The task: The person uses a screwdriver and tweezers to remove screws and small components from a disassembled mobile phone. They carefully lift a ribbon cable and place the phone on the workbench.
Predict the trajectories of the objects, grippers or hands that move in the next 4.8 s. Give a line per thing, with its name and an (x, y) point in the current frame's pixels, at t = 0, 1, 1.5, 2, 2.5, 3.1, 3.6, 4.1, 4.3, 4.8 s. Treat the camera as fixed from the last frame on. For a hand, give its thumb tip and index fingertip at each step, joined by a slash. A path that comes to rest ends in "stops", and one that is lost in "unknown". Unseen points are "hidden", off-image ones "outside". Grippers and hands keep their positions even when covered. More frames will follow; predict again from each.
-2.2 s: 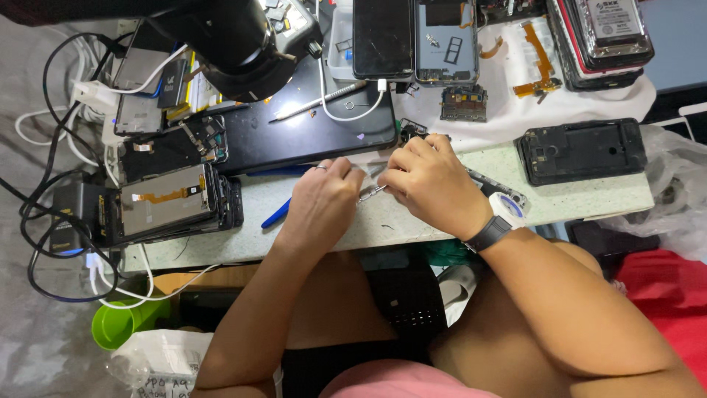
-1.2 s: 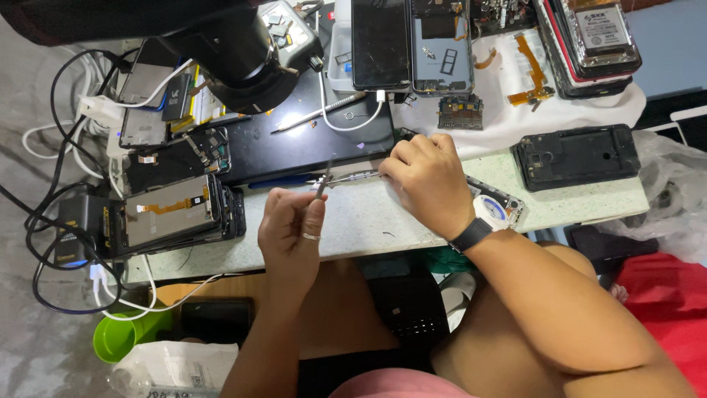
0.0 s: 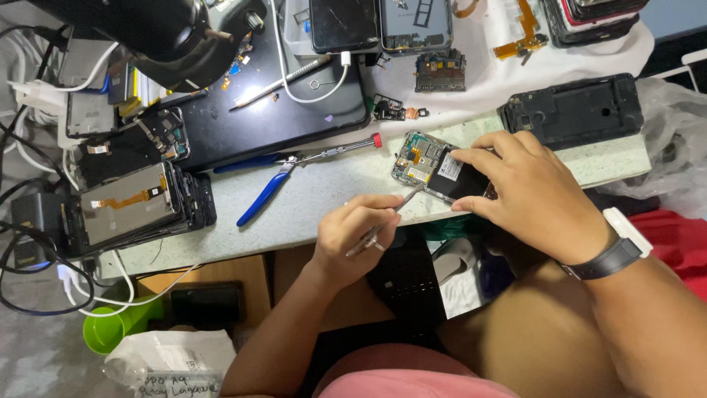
opened phone with exposed circuit board: (451, 172) (449, 171) (435, 186) (431, 196) (432, 197) (431, 196) (431, 196) (416, 190) stops
thin metal pry tool: (382, 223) (401, 219) (405, 215) (405, 213) (407, 211) (406, 210) (417, 213) (401, 209) stops
left hand: (396, 217)/(390, 216) (410, 227)/(402, 228) (410, 228)/(403, 229) (410, 228)/(398, 233) (411, 232)/(394, 242) (407, 224)/(390, 237) (418, 229)/(404, 235) (405, 220)/(392, 224) (409, 222)/(395, 226) (404, 224)/(404, 217)
right hand: (458, 209)/(456, 157) (455, 209)/(456, 159) (442, 175)/(432, 140) (437, 188)/(426, 145) (439, 185)/(428, 156) (439, 180)/(429, 154) (444, 188)/(434, 153) (436, 187)/(433, 156) stops

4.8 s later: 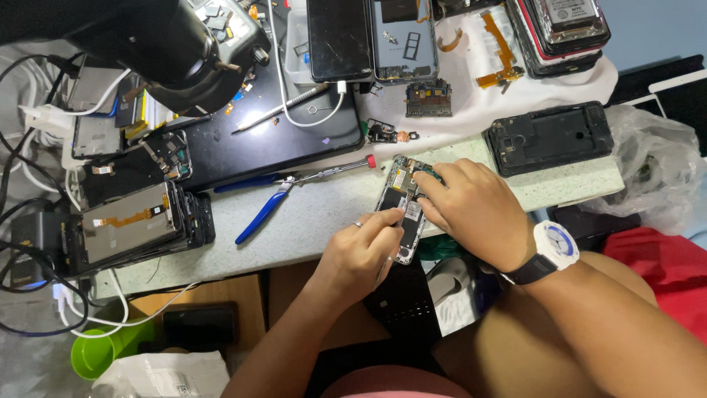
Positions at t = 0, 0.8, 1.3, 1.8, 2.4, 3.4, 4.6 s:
opened phone with exposed circuit board: (404, 208) (405, 210) (404, 208) (380, 186) (379, 189) stops
thin metal pry tool: (392, 232) (396, 226) (394, 225) (375, 224) (372, 238) (385, 237) (400, 240)
left hand: (396, 243)/(397, 236) (396, 239)/(389, 243) (393, 236)/(383, 242) (373, 234)/(375, 228) (382, 234)/(374, 233) (396, 239)/(392, 230) (405, 245)/(399, 248)
right hand: (423, 206)/(420, 178) (420, 210)/(419, 188) (428, 213)/(427, 185) (437, 213)/(430, 205) (429, 206)/(410, 165) (428, 204)/(405, 160) (432, 205)/(410, 156)

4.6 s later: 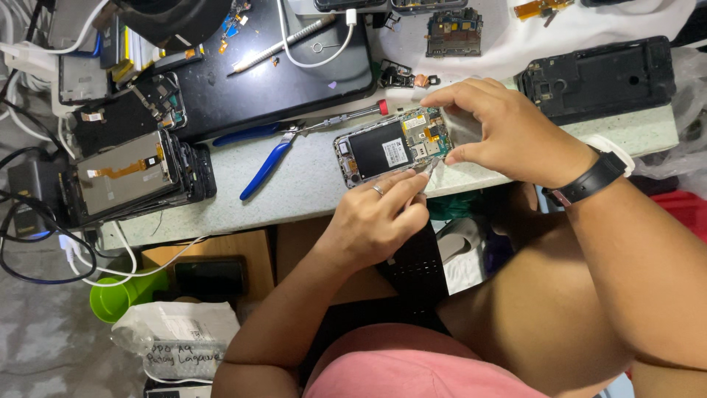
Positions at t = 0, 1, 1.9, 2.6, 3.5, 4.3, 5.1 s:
thin metal pry tool: (413, 199) (408, 194) (415, 199) (429, 199) (426, 205) (414, 211) (418, 213)
left hand: (419, 204)/(412, 207) (416, 199)/(407, 202) (424, 198)/(420, 196) (432, 206)/(423, 211) (434, 212)/(421, 216) (425, 203)/(420, 202) (428, 207)/(424, 200)
right hand: (451, 161)/(430, 102) (452, 161)/(430, 106) (449, 165)/(430, 110) (450, 164)/(432, 104) (452, 163)/(435, 112) (448, 168)/(437, 133) (448, 170)/(434, 133)

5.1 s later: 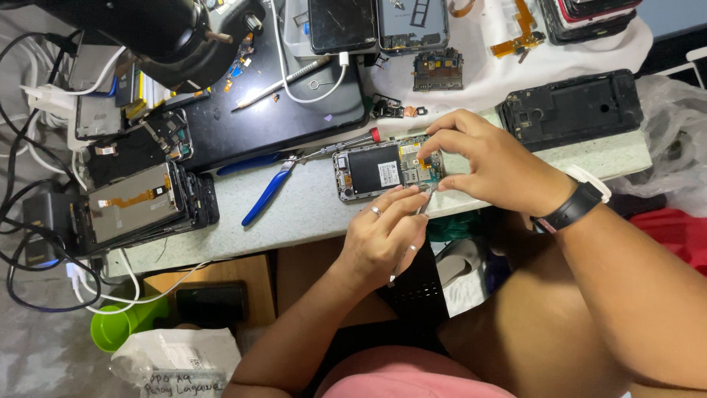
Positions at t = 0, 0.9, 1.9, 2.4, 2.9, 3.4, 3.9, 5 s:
thin metal pry tool: (413, 232) (408, 240) (410, 235) (418, 236) (419, 234) (425, 237) (427, 239) (431, 243)
left hand: (423, 226)/(419, 220) (420, 232)/(416, 231) (424, 224)/(418, 221) (427, 222)/(413, 240) (430, 220)/(418, 231) (433, 223)/(419, 241) (435, 220)/(422, 236) (438, 228)/(428, 240)
right hand: (440, 191)/(425, 157) (443, 174)/(423, 137) (444, 163)/(424, 130) (441, 161)/(423, 127) (440, 147)/(425, 129) (440, 145)/(427, 130) (441, 145)/(427, 132) (443, 146)/(427, 137)

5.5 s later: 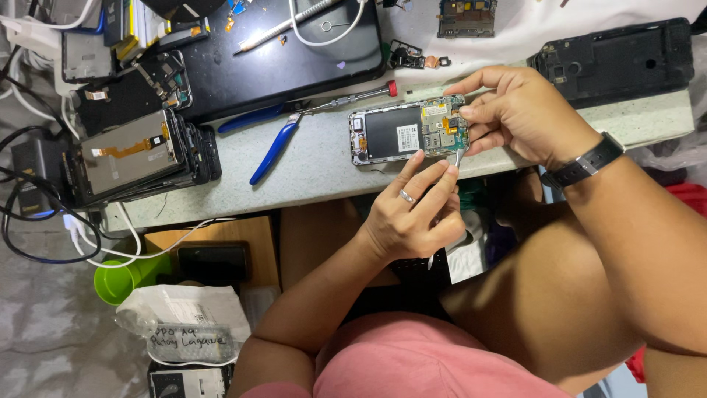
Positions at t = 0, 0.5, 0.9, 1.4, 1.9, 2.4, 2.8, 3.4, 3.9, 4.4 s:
thin metal pry tool: (444, 210) (440, 206) (442, 209) (439, 208) (423, 210) (412, 196) (422, 186) (414, 177) (419, 178) (428, 185)
left hand: (453, 191)/(437, 214) (452, 192)/(441, 201) (455, 195)/(440, 208) (451, 194)/(441, 203) (442, 197)/(429, 205) (429, 188)/(419, 185) (437, 181)/(430, 177) (435, 165)/(426, 165) (432, 166)/(431, 161) (438, 173)/(433, 174)

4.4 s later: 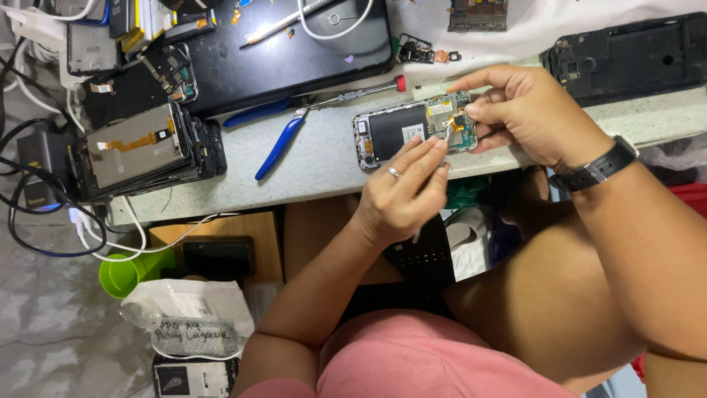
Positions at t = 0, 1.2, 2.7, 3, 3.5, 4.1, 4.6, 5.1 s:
thin metal pry tool: (433, 182) (420, 177) (422, 179) (424, 177) (414, 171) (417, 171) (409, 168) (408, 169)
small orange ribbon cable component: (457, 121) (457, 121) (457, 124) (456, 125) (450, 123) (467, 109) (463, 65) (440, 37)
left hand: (443, 170)/(438, 171) (432, 170)/(425, 176) (432, 176)/(433, 174) (429, 170)/(437, 166) (426, 160)/(431, 156) (426, 164)/(431, 159) (426, 158)/(423, 152) (423, 157)/(422, 150)
right hand: (468, 110)/(452, 90) (461, 114)/(451, 91) (464, 125)/(469, 119) (465, 126)/(470, 120) (455, 125)/(460, 120) (477, 111)/(479, 107) (479, 63)/(472, 58) (457, 46)/(446, 38)

